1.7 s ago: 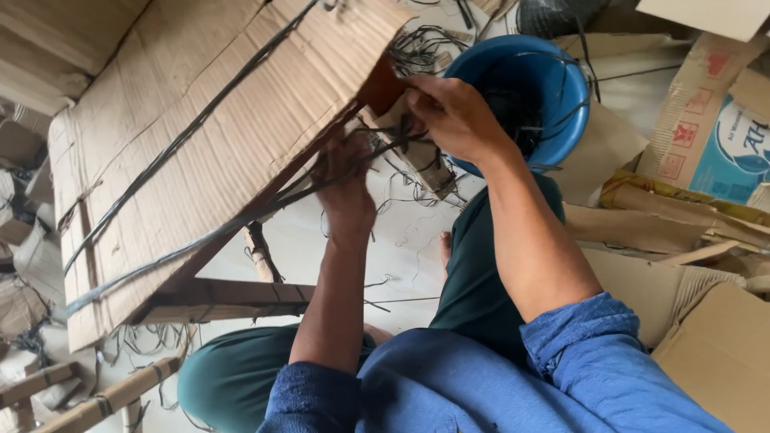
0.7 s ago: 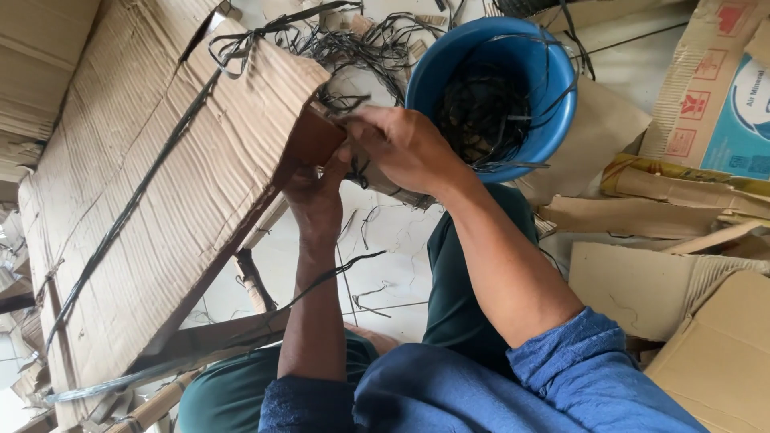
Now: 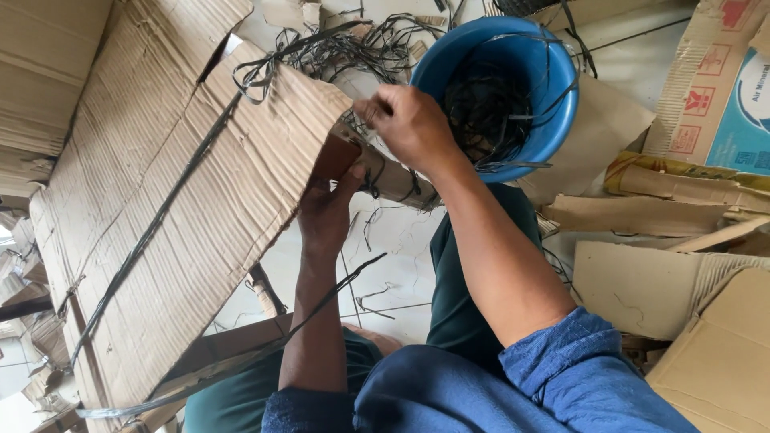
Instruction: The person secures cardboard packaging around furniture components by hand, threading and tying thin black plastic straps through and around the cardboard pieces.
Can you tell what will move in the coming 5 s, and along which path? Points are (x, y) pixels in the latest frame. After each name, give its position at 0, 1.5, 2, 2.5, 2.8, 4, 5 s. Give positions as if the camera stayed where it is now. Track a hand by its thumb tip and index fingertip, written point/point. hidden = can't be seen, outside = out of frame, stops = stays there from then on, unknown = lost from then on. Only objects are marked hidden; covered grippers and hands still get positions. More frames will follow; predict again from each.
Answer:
thin black plastic strap: (271, 346) (307, 130) (302, 136) (309, 137) (305, 128) (254, 165) (81, 175)
left hand: (359, 166)/(348, 151) (353, 168)/(358, 145) (361, 167)/(355, 151) (359, 166)/(349, 140) (356, 177)/(353, 171) outside (118, 120)/(178, 172)
right hand: (350, 103)/(375, 127) (311, 165)/(288, 88) (295, 177)/(279, 104) (289, 147)/(278, 103) (278, 152)/(270, 104) (306, 136)/(286, 102) (300, 157)/(296, 109)

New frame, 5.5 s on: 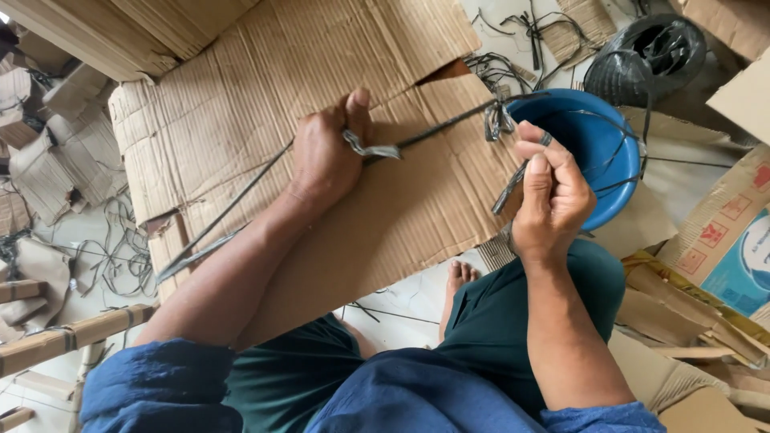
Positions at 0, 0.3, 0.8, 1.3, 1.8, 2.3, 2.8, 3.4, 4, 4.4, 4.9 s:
thin black plastic strap: (283, 154) (302, 171) (296, 176) (286, 171) (277, 160) (290, 150) (274, 142) (258, 117) (262, 111) (273, 79) (247, 105)
left hand: (366, 89)/(367, 134) (385, 107)/(390, 153) (378, 102)/(389, 153) (315, 102)/(354, 131) (277, 90)/(329, 105) (291, 83)/(339, 100) (287, 75)/(331, 107) (315, 67)/(315, 72) (314, 67)/(314, 73) (276, 111)/(278, 117) (180, 215)/(160, 196)
right hand: (540, 154)/(515, 148) (547, 163)/(531, 156) (561, 144)/(556, 114) (539, 45)/(527, 28) outside outside (325, 24)/(308, 30) (275, 48)/(276, 34) (266, 47)/(275, 46) (283, 26)/(311, 48) (280, 37)/(305, 53)

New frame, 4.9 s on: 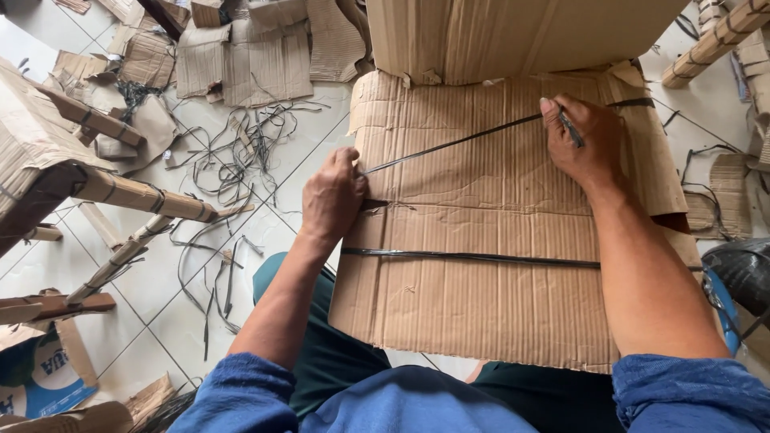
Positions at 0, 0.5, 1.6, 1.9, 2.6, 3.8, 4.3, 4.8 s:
thin black plastic strap: (481, 133) (490, 132) (489, 112) (495, 103) (532, 86) (532, 107) (523, 111) (517, 115)
left hand: (357, 179)/(354, 156) (349, 175)/(355, 155) (340, 129)/(343, 107) (352, 114)/(355, 115) (435, 106)/(439, 101) (610, 108)/(602, 116) (630, 82)/(625, 99) (631, 77)/(620, 100)
right hand: (549, 104)/(555, 124) (541, 109)/(549, 130) (555, 93)/(555, 123) (572, 81)/(563, 119) (685, 59)/(647, 91) (625, 83)/(628, 63) (656, 102)/(644, 118) (641, 134)/(629, 131)

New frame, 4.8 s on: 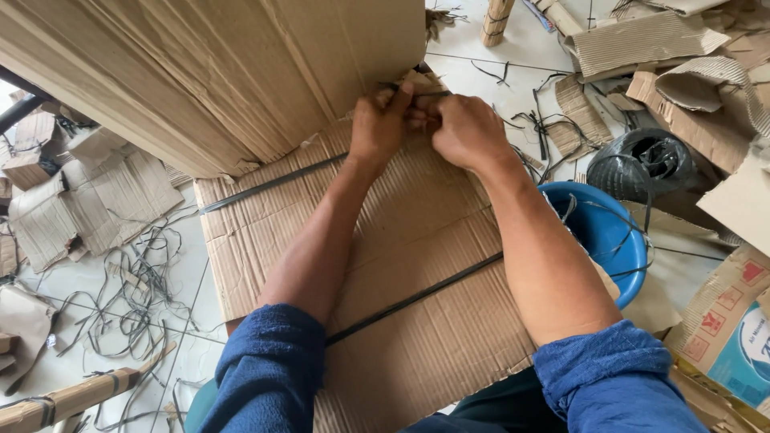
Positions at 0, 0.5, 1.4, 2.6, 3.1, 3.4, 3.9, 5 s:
left hand: (408, 86)/(415, 106) (426, 129)/(436, 106) (433, 119)/(441, 102) (414, 104)/(412, 94) (401, 99)/(402, 119) (401, 95)/(403, 116) (414, 102)/(415, 112) (406, 97)/(410, 109)
right hand: (446, 128)/(439, 127) (420, 94)/(413, 99) (455, 72)/(461, 53) (436, 92)/(447, 92) (439, 94)/(454, 95) (442, 95)/(451, 99) (443, 84)/(440, 80) (443, 102)/(443, 88)

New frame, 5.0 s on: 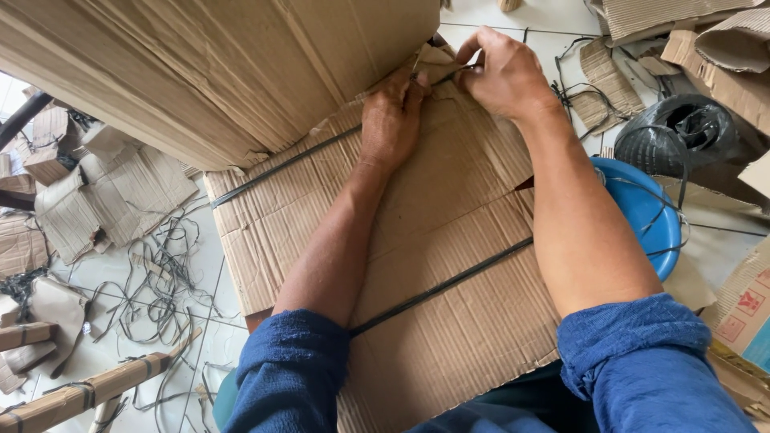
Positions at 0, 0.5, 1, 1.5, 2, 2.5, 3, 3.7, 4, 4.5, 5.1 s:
thin black plastic strap: (349, 132) (351, 131) (352, 131) (350, 131) (348, 133) (347, 131) (343, 131) (394, 102) (387, 105) (376, 117) (377, 116)
left hand: (421, 75)/(425, 88) (430, 77)/(437, 76) (433, 80)/(432, 63) (431, 82)/(431, 86) (418, 74)/(422, 84) (414, 70)/(414, 96) (402, 65)/(407, 93) outside/(477, 14) outside (455, 57)/(465, 56) (451, 43)/(450, 59)
right hand: (461, 78)/(461, 63) (456, 75)/(451, 44) (440, 58)/(439, 48) (450, 42)/(453, 51) (433, 52)/(429, 49) (431, 68)/(421, 57) (447, 62)/(457, 56) (474, 61)/(466, 53) (458, 51)/(447, 60) (458, 32)/(460, 49) (475, 61)/(481, 75)

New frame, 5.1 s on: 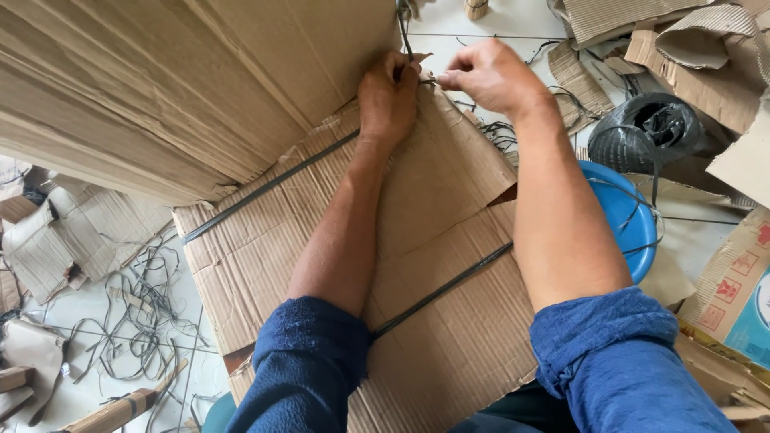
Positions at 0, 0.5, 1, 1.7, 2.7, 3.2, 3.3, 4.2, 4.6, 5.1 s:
thin black plastic strap: (344, 140) (344, 140) (339, 140) (342, 139) (337, 139) (333, 146) (326, 151) (322, 154) (326, 151) (331, 149)
left hand: (412, 64)/(412, 79) (408, 55)/(412, 69) (410, 74)/(417, 59) (421, 81)/(424, 73) (415, 72)/(418, 88) (411, 72)/(400, 99) (403, 64)/(395, 102) (409, 94)/(414, 88) (400, 87)/(412, 82) (408, 80)/(407, 77)
right hand: (436, 81)/(444, 93) (446, 22)/(448, 46) (459, 40)/(455, 58) (424, 25)/(432, 58) (425, 80)/(428, 77) (429, 84)/(417, 83) (427, 84)/(415, 82) (429, 89)/(411, 87) (422, 83)/(420, 77) (419, 47)/(418, 65)

